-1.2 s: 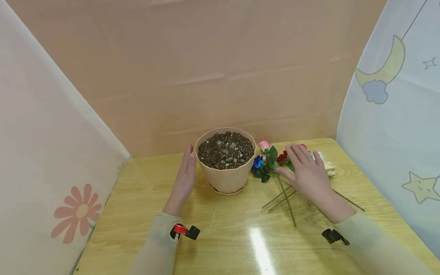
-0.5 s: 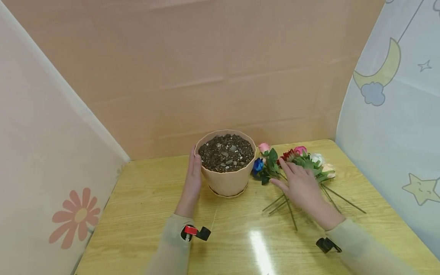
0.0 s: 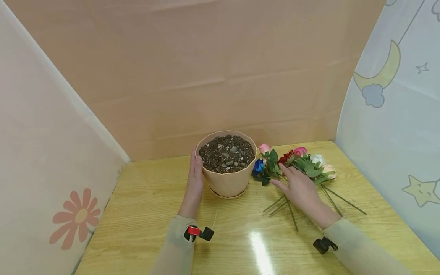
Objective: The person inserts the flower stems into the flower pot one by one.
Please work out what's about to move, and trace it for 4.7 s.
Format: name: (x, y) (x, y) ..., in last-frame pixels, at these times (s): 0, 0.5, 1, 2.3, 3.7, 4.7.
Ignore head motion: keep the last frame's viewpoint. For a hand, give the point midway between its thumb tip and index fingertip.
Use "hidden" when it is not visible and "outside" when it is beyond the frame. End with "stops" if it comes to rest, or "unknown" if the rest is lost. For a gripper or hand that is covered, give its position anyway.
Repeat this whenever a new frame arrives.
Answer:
light pink rose: (265, 150) (265, 150) (265, 150) (269, 141) (287, 103) (265, 43)
right hand: (281, 173) (280, 176) (282, 178) (283, 175) (281, 142) (255, 102)

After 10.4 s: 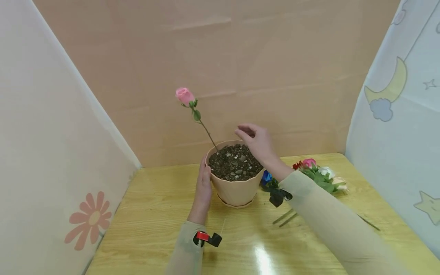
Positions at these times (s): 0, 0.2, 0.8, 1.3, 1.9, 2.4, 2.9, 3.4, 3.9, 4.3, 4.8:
peach rose: (340, 184) (340, 184) (340, 184) (340, 184) (340, 184) (340, 184) (340, 184) (340, 184) (339, 180) (341, 166) (336, 128)
right hand: (240, 129) (256, 130) (302, 155) (320, 176) (313, 199) (311, 202) (320, 203) (319, 206) (321, 204) (325, 196) (319, 165)

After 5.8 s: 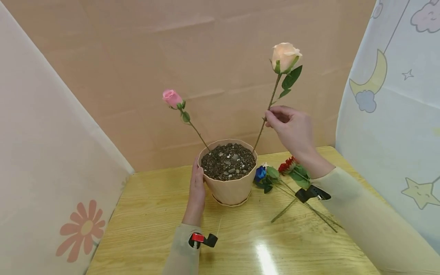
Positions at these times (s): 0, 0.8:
peach rose: (285, 59) (229, 77)
right hand: (269, 112) (230, 120)

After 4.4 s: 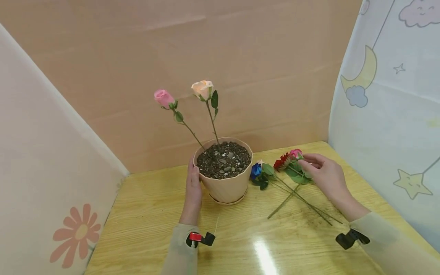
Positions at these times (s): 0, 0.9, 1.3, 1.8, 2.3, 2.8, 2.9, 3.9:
white rose: (314, 161) (314, 161) (314, 161) (314, 161) (312, 159) (313, 136) (313, 126) (283, 46)
right hand: (306, 159) (322, 181) (310, 185) (303, 191) (303, 191) (306, 173) (304, 164) (274, 103)

